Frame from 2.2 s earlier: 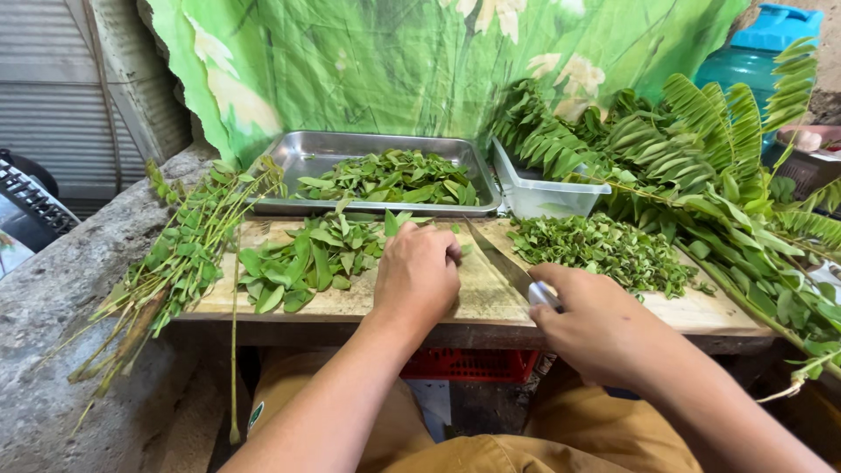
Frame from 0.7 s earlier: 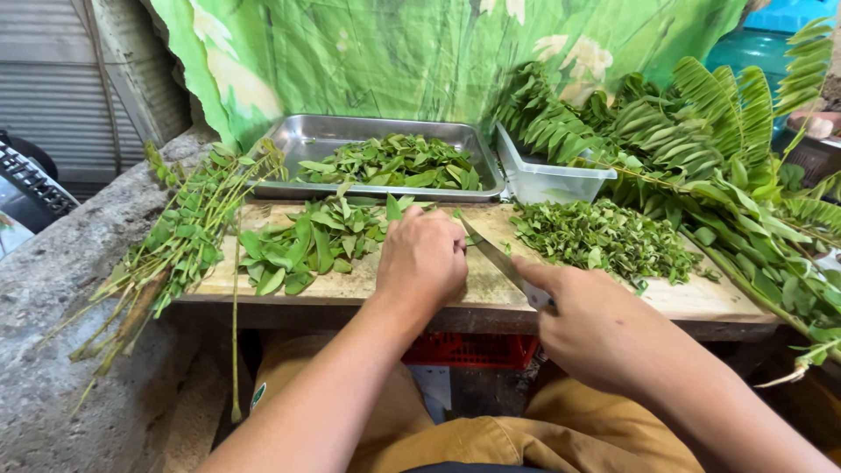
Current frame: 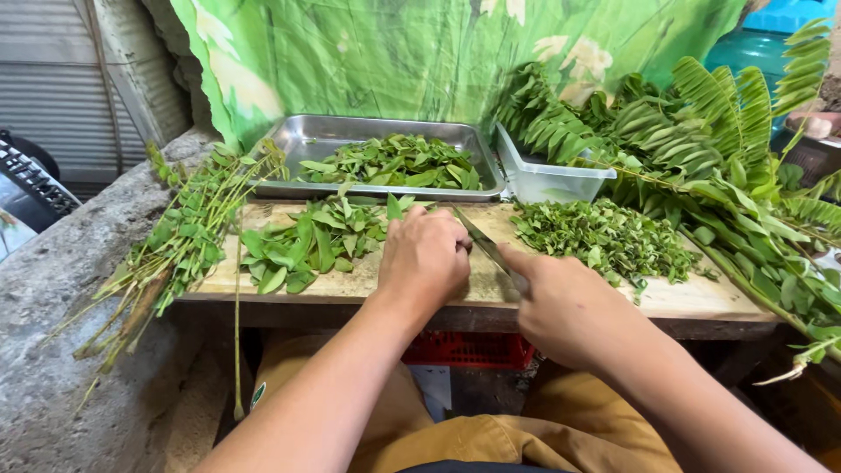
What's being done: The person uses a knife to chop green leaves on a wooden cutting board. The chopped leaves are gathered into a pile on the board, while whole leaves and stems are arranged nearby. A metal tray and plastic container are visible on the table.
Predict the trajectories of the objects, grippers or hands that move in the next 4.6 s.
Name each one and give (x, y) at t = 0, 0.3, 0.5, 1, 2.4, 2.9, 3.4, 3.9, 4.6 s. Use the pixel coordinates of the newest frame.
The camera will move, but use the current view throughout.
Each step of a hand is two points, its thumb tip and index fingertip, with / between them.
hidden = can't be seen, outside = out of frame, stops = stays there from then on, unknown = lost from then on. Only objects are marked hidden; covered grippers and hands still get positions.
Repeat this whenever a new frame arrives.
kitchen knife with blue and white handle: (506, 268) (521, 269) (520, 270) (506, 266) (537, 250) stops
handful of green leaves: hidden hidden hidden hidden hidden hidden hidden (411, 221) (461, 247)
left hand: (455, 246)/(465, 250) (452, 242)/(461, 257) (450, 242)/(464, 253) (453, 245)/(458, 253) (452, 234)/(461, 238) (322, 203)/(310, 190) (314, 186)/(309, 178) (388, 223)/(387, 220) (458, 243)/(461, 226)
right hand: (527, 292)/(502, 245) (555, 300)/(523, 256) (560, 302)/(526, 257) (530, 291)/(496, 245) (545, 274)/(553, 245) (553, 278)/(543, 238) (549, 280)/(537, 241) (544, 276)/(536, 236) (542, 274)/(538, 241)

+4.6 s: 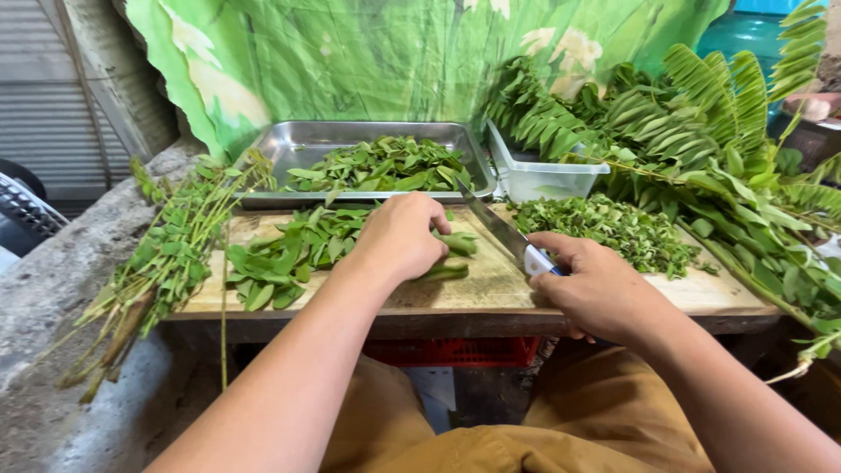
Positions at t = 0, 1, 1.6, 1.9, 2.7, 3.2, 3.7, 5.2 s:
kitchen knife with blue and white handle: (520, 248) (505, 248) (513, 247) (516, 250) (513, 264) (521, 270) (491, 264) (521, 272)
handful of green leaves: (447, 254) (452, 243) (456, 239) (457, 236) (462, 243) stops
left hand: (443, 250)/(445, 232) (441, 235)/(449, 226) (449, 226)/(450, 220) (472, 245)/(446, 233) (453, 238)/(461, 240) (459, 243)/(465, 247) (454, 243)/(457, 245) (455, 244)/(457, 248)
right hand: (529, 279)/(524, 245) (510, 273)/(509, 243) (522, 275)/(517, 239) (524, 278)/(515, 241) (525, 290)/(513, 250) (547, 299)/(522, 249) (521, 291)/(489, 249) (553, 302)/(520, 249)

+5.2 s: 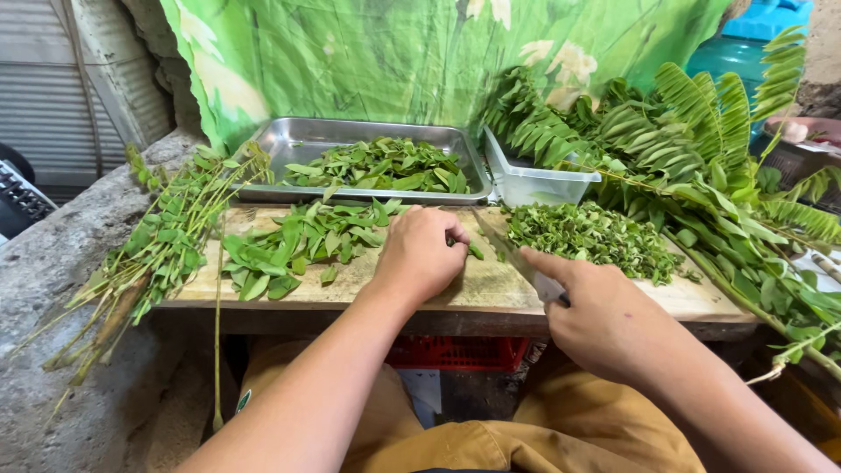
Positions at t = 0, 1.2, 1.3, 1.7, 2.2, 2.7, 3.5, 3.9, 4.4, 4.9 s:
kitchen knife with blue and white handle: (528, 272) (515, 269) (511, 275) (485, 262) (512, 267) (487, 266) (498, 270) (516, 273) (506, 278) (522, 272)
right hand: (558, 301)/(527, 250) (535, 294)/(514, 242) (534, 299)/(509, 252) (510, 287)/(479, 234) (533, 290)/(506, 239) (524, 303)/(490, 245) (528, 302)/(494, 249) (548, 306)/(518, 257) (525, 297)/(500, 251) (560, 308)/(532, 264)

